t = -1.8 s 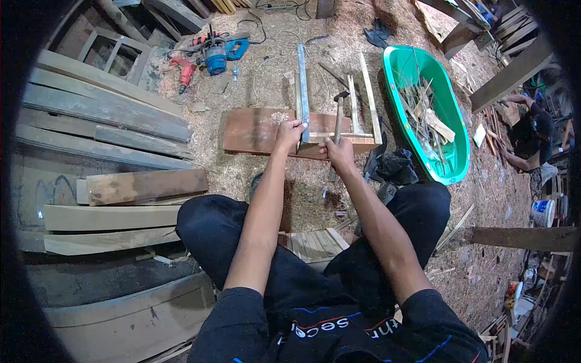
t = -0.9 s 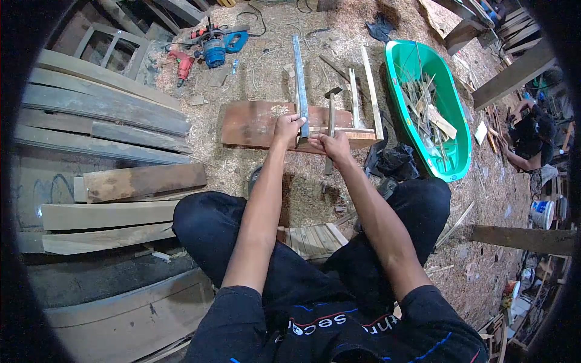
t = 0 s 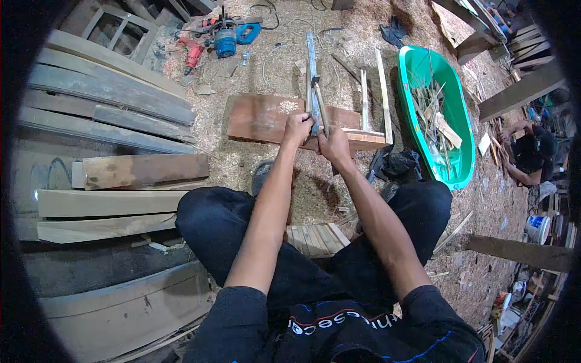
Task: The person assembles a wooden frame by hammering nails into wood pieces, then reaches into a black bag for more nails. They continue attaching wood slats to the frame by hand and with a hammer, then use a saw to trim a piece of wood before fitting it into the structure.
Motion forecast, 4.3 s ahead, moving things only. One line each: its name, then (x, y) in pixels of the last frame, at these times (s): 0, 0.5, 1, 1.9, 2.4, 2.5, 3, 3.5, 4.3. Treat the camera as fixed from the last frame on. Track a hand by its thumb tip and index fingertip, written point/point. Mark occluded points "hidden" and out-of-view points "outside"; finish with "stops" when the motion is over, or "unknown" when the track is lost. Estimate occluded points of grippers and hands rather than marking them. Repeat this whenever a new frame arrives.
wooden-handled hammer: (323, 111) (323, 110) (392, 116) (429, 107) hidden hidden hidden hidden hidden
thin blue-grey wooden slat: (312, 80) (311, 80) (293, 68) (303, 33) hidden hidden hidden hidden hidden
wooden frame with slat legs: (350, 135) (348, 135) (346, 132) (381, 98) hidden hidden hidden hidden hidden
left hand: (314, 117)/(314, 117) (312, 116)/(314, 116) (306, 115)/(296, 118) (315, 80)/(317, 100) unknown
right hand: (320, 131)/(323, 137) (324, 131)/(328, 134) (374, 124)/(372, 127) (418, 116)/(411, 119) unknown

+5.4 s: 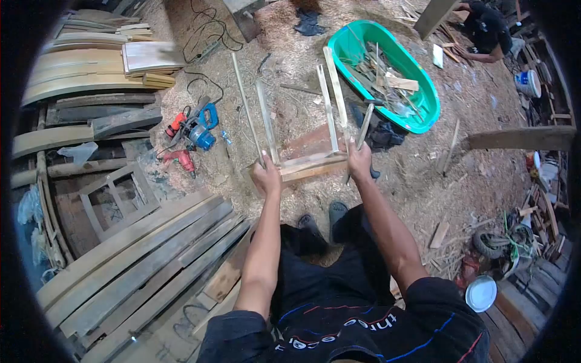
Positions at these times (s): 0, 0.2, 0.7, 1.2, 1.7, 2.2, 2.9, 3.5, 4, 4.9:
wooden-handled hammer: (363, 132) (349, 123) (334, 111) (339, 113) (323, 134) (323, 143) (299, 137) (300, 160) (312, 139) (352, 139)
thin blue-grey wooden slat: (247, 109) (247, 103) (245, 103) (228, 108) (271, 112) (269, 119) (247, 138) (271, 160) stops
wooden frame with slat legs: (311, 164) (307, 150) (300, 140) (295, 130) (295, 130) (295, 130) (295, 130) (295, 130) (295, 130) (325, 119)
left hand: (263, 153)/(266, 161) (265, 139)/(267, 144) (263, 133)/(267, 140) (256, 139)/(259, 138) (283, 143)/(285, 144) (291, 154)/(294, 150) (275, 147)/(276, 145) (289, 168)/(285, 167) (276, 153)/(261, 151) (304, 132)/(300, 126)
right hand: (350, 139)/(350, 141) (339, 126)/(340, 129) (326, 119)/(329, 121) (329, 120)/(332, 121) (316, 140)/(317, 142) (314, 149)/(314, 150) (293, 148)/(294, 147) (304, 169)/(304, 166) (310, 151)/(312, 149) (341, 140)/(341, 140)

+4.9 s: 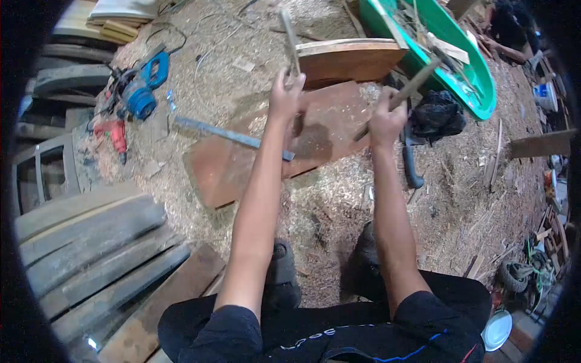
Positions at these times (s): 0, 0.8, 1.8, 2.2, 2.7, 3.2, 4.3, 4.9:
wooden-handled hammer: (407, 91) (287, 132) (273, 130) (267, 132) (268, 132) (281, 142) (305, 157) (307, 162)
thin blue-grey wooden slat: (234, 137) (216, 147) stops
left hand: (301, 75)/(295, 67) (272, 156)/(267, 146) (277, 155)/(273, 143) (277, 154)/(272, 144) (276, 153)/(273, 151) stops
right hand: (383, 90)/(381, 93) (293, 156)/(293, 148) (287, 152)/(285, 142) (285, 149)/(285, 144) (280, 145)/(279, 138) (296, 167)/(297, 155) (322, 186)/(322, 175) (323, 187)/(324, 173)

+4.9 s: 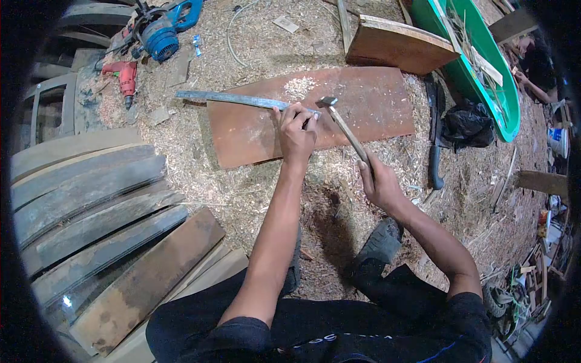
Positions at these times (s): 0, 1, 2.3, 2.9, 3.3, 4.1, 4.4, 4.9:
wooden-handled hammer: (349, 135) (347, 132) (344, 117) (348, 113) (348, 112) (344, 114) (343, 118) (350, 107)
left hand: (313, 117)/(311, 115) (314, 117)/(312, 114) (315, 101)/(309, 93) stops
right hand: (361, 166)/(363, 151) (360, 164)/(363, 148) (359, 149)/(363, 131) stops

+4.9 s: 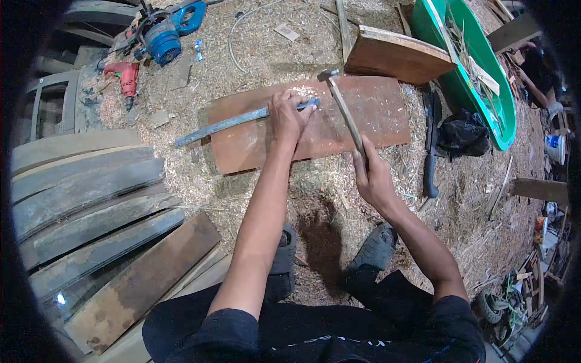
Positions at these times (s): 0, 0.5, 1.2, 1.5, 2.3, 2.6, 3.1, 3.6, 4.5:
wooden-handled hammer: (347, 116) (348, 116) (362, 107) (353, 109) (343, 122) (349, 113) (347, 118) (343, 123) (363, 96)
thin blue-grey wooden slat: (245, 118) (244, 118) (247, 114) (244, 112) (246, 119) (245, 120) (246, 120) (246, 121) (250, 107)
left hand: (312, 110)/(306, 101) (313, 107)/(307, 99) (308, 98)/(306, 95) (302, 91)/(301, 90) (307, 103)/(305, 96) (306, 103)/(305, 94) (307, 102)/(305, 94) (308, 103)/(305, 96) (302, 78)/(301, 81)
right hand: (355, 160)/(361, 142) (356, 156)/(361, 135) (364, 140)/(365, 128) (358, 142)/(358, 130) (353, 154)/(355, 138) (356, 152)/(360, 135) (357, 149)/(359, 133) (353, 153)/(357, 137) (366, 131)/(366, 122)

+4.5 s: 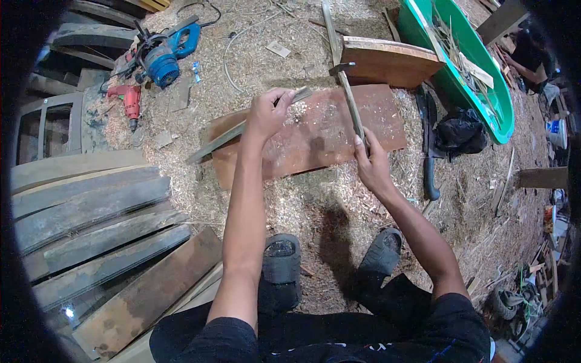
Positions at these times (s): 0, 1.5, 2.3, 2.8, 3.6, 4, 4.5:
wooden-handled hammer: (352, 106) (451, 60) (419, 70) outside (321, 41) stops
thin blue-grey wooden slat: (245, 125) outside (202, 90) (178, 104) (237, 20) (268, 10) (251, 22)
wooden frame with slat legs: (389, 60) (396, 58) (343, 98) (338, 101) stops
left hand: (292, 94)/(291, 97) (389, 38)/(364, 19) (283, 117)/(272, 89) (275, 59)/(256, 63) (293, 104)/(300, 58) (273, 52)/(283, 57) (270, 61)/(278, 67)
right hand: (357, 139)/(358, 131) (426, 57)/(435, 72) (395, 78)/(413, 99) (390, 18)/(403, 33) (301, 71)/(314, 89) (298, 79)/(302, 84) (316, 73)/(319, 75)

